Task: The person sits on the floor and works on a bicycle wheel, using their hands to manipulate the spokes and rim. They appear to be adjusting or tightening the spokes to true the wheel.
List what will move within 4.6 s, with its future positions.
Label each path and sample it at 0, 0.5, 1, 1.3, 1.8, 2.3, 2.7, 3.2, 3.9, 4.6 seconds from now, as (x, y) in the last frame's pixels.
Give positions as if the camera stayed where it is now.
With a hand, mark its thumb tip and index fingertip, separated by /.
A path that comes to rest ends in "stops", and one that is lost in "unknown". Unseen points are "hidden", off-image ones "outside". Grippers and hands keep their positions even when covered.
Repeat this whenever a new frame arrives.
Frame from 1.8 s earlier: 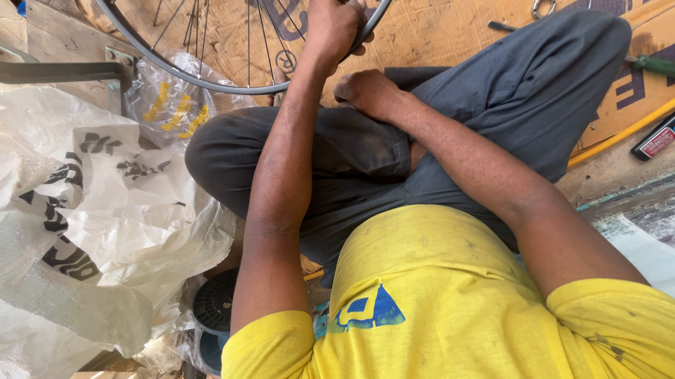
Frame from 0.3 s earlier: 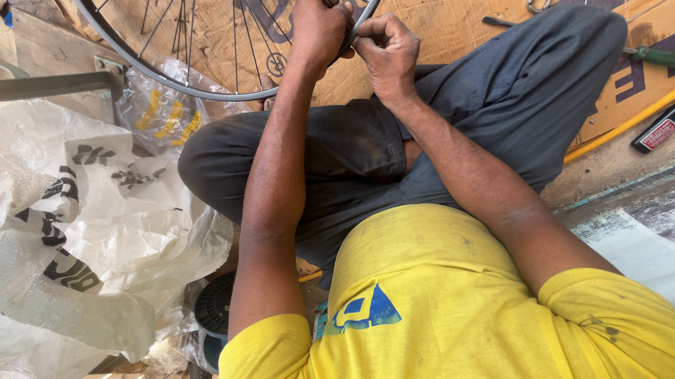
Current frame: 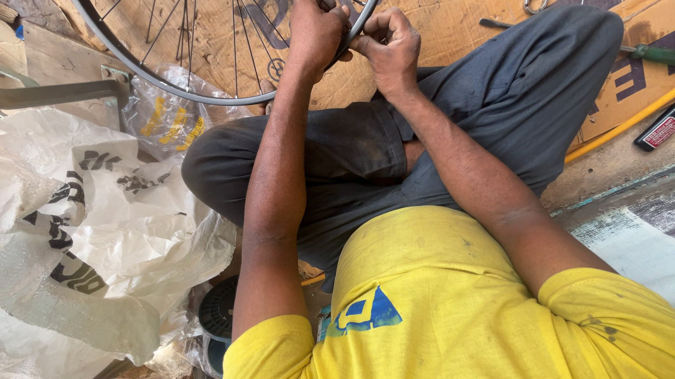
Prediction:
spoked bicycle wheel: (224, 27) (226, 29) (224, 29) (224, 26) (226, 27) (227, 22) (229, 21) (247, 32) (235, 23) (238, 26)
left hand: (345, 4)/(338, 13) outside/(335, 7) (350, 11)/(347, 25) (351, 14)/(345, 27) (351, 11)/(339, 25) (352, 10)/(342, 29) (349, 19)/(341, 37) (335, 52)/(330, 66) (334, 46)/(328, 46) (352, 18)/(351, 30)
right hand: (351, 35)/(367, 32) (353, 31)/(363, 24) (355, 33)/(361, 26) (356, 31)/(362, 25) (356, 30)/(362, 27) (353, 34)/(360, 29) (409, 3)/outside (408, 5)/outside (371, 43)/(370, 38) (356, 42)/(362, 40)

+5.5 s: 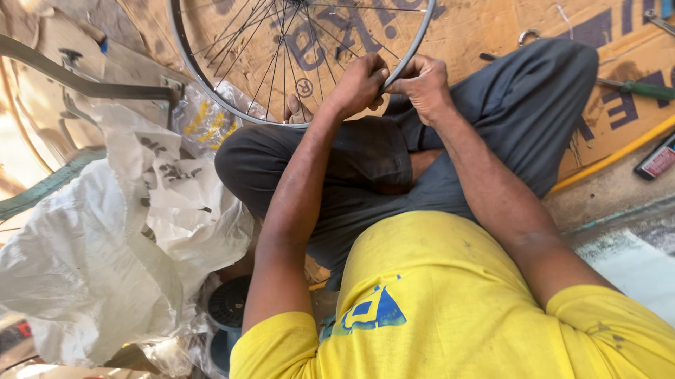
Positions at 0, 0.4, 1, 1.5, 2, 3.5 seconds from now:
spoked bicycle wheel: (297, 32) (318, 11) outside (322, 5) (312, 31) (317, 14)
left hand: (387, 66)/(385, 73) (391, 64)/(388, 73) (386, 78)/(380, 89) (384, 70)/(381, 69) (390, 73)/(382, 79) (397, 64)/(390, 67)
right hand: (385, 82)/(394, 76) (391, 83)/(396, 75) (390, 94)/(393, 90) (391, 78)/(397, 71) (394, 89)/(399, 85) (415, 58)/(419, 57)

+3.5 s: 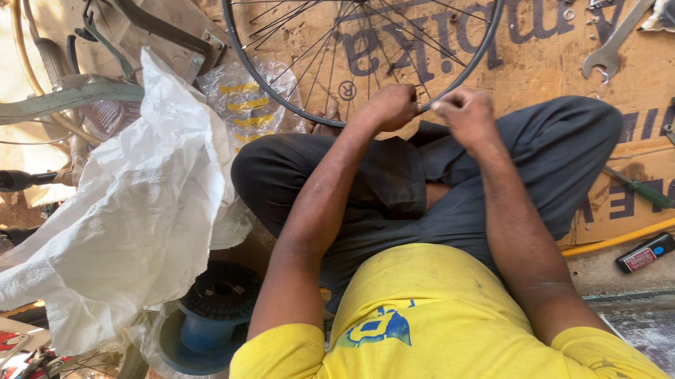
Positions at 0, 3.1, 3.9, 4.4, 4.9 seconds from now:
spoked bicycle wheel: (361, 34) (335, 62) (325, 64) (328, 70) (327, 74)
left hand: (418, 105)/(409, 105) (417, 91)/(413, 81) (416, 89)/(409, 80) (420, 85)/(415, 80) (420, 85)/(415, 81)

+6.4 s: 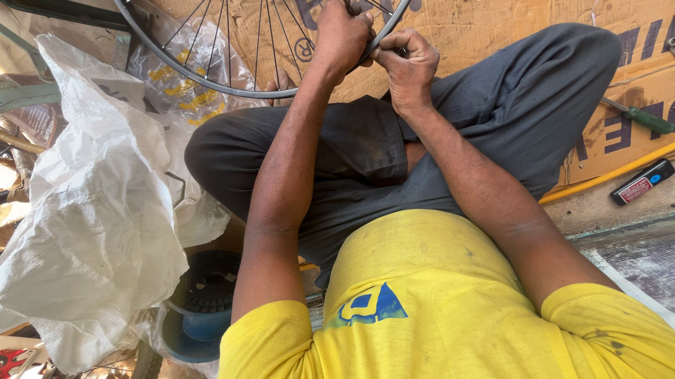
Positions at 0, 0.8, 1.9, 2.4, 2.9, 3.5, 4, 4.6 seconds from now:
spoked bicycle wheel: (259, 26) (256, 18) (250, 21) (257, 25) (273, 25) (275, 21) (271, 10) (261, 15)
small metal spoke nipples: hidden hidden (405, 46) (411, 47) (434, 27) (436, 31) hidden hidden
left hand: (367, 13)/(365, 18) (370, 17)/(356, 12) (374, 26)/(365, 32) (377, 30)/(363, 53) (344, 72)/(337, 78) (340, 77)/(330, 90) (345, 67)/(330, 58) (362, 44)/(356, 48)
right hand: (373, 48)/(381, 46) (375, 45)/(387, 39) (419, 18)/(397, 34) (426, 13)/(411, 21) (444, 8)/outside (437, 7)/(438, 3) (428, 7)/(431, 6) (389, 64)/(387, 60)

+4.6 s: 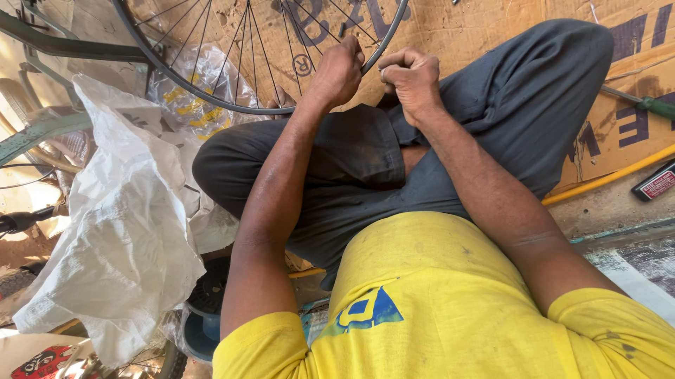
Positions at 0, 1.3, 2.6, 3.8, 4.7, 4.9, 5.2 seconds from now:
spoked bicycle wheel: (259, 32) (260, 30) (257, 37) (275, 47) stops
left hand: (359, 51)/(354, 56) (366, 35)/(365, 50) (365, 35)/(365, 50) (383, 39)/(373, 51) stops
right hand: (385, 70)/(383, 66) (371, 60)/(380, 58) (369, 61)/(375, 60) (381, 63)/(390, 53) stops

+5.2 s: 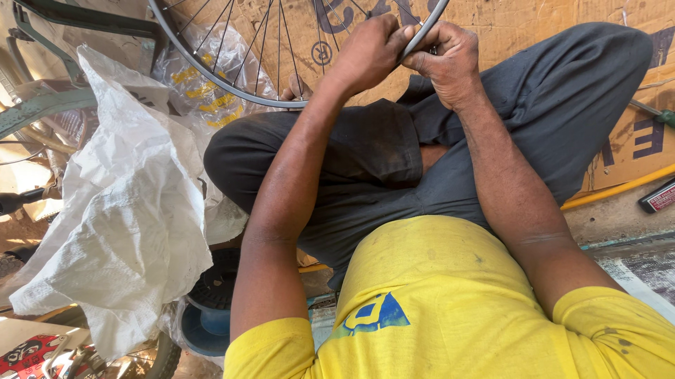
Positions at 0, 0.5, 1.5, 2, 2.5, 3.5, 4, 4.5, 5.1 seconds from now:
spoked bicycle wheel: (295, 29) (297, 27) outside outside outside (265, 6) (267, 12) (265, 9) outside
left hand: (408, 30)/(394, 47) (401, 41)/(392, 55) outside outside outside (373, 1)/(363, 8) outside/(374, 4) outside outside
right hand: (405, 56)/(412, 47) (402, 61)/(408, 54) outside outside outside (393, 50)/(391, 41) (390, 37)/(396, 35) (384, 31)/(403, 24) (388, 27)/(404, 19)

